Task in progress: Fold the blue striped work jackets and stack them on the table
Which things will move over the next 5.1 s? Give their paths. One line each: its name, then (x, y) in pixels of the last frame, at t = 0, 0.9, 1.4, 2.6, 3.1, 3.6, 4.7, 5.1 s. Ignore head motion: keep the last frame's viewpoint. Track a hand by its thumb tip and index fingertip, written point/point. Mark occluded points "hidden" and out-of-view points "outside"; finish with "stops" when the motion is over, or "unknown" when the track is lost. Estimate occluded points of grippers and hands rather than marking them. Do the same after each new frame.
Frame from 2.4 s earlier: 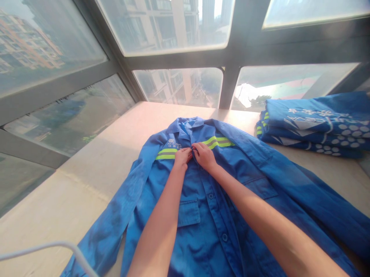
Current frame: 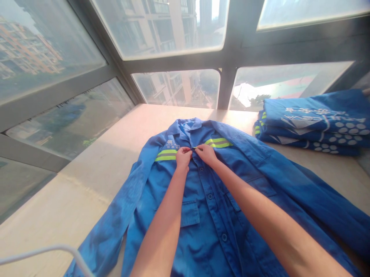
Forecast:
left hand: (194, 151)/(190, 149) (195, 151)/(190, 150) (193, 152)/(190, 149) (192, 153)/(192, 152) (188, 152)/(189, 146) (189, 145)/(190, 137) (183, 139)/(183, 134) (184, 176)/(180, 167)
right hand: (197, 149)/(194, 152) (197, 149)/(194, 151) (198, 153)/(194, 153) (197, 147)/(197, 148) (200, 153)/(192, 152) (191, 138)/(192, 134) (186, 141)/(184, 136) (196, 152)/(193, 146)

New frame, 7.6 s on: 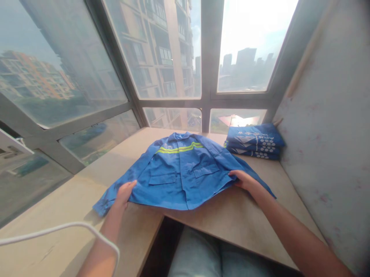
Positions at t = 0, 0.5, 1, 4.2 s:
blue work jacket with reflective stripes: (182, 167) (182, 149) (180, 172) (173, 172)
right hand: (228, 166)/(227, 166) (234, 146)/(231, 143) (240, 200)/(236, 194) (226, 201)/(223, 196)

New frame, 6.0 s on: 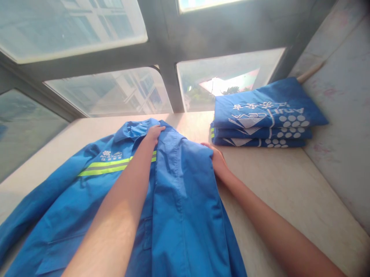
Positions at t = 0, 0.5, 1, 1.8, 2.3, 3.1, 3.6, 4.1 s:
blue work jacket with reflective stripes: (142, 215) (142, 214) (141, 215) (112, 248) (106, 259) (131, 241) (146, 248) (146, 248)
left hand: (164, 122)/(163, 122) (167, 127)/(165, 127) (166, 134)/(159, 127) outside/(164, 274) outside outside/(198, 264) outside outside
right hand: (201, 155)/(198, 146) (208, 152)/(205, 143) (212, 157)/(209, 143) outside/(234, 248) outside/(238, 270) outside/(208, 246) outside/(228, 249) outside/(229, 248)

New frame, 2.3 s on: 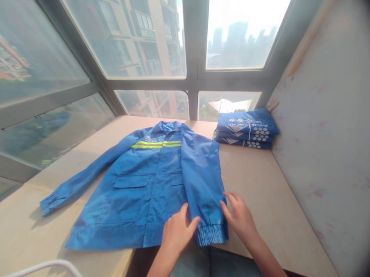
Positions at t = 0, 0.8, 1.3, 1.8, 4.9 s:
blue work jacket with reflective stripes: (158, 174) (166, 175) (173, 180) (173, 181) (179, 186)
left hand: (194, 215)/(187, 201) (198, 204)/(200, 189) (76, 209)/(63, 201) (31, 216)/(37, 217) (120, 160)/(120, 159)
right hand: (222, 200)/(220, 192) (210, 201)/(205, 188) (223, 204)/(216, 191) (223, 203)/(217, 191) (163, 189)/(163, 178)

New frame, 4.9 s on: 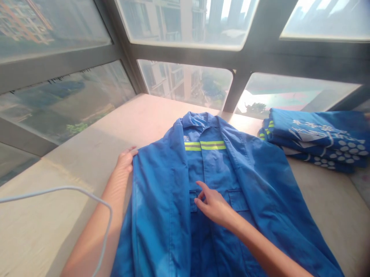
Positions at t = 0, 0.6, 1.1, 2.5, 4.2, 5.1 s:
blue work jacket with reflective stripes: (207, 192) (208, 193) (205, 192) (214, 196) (206, 189) (209, 182)
left hand: (141, 149)/(140, 148) (153, 145)/(151, 143) (145, 147)/(142, 156) outside/(109, 266) (190, 113)/(188, 114) unknown
right hand: (197, 202)/(195, 184) (193, 154)/(193, 149) unknown

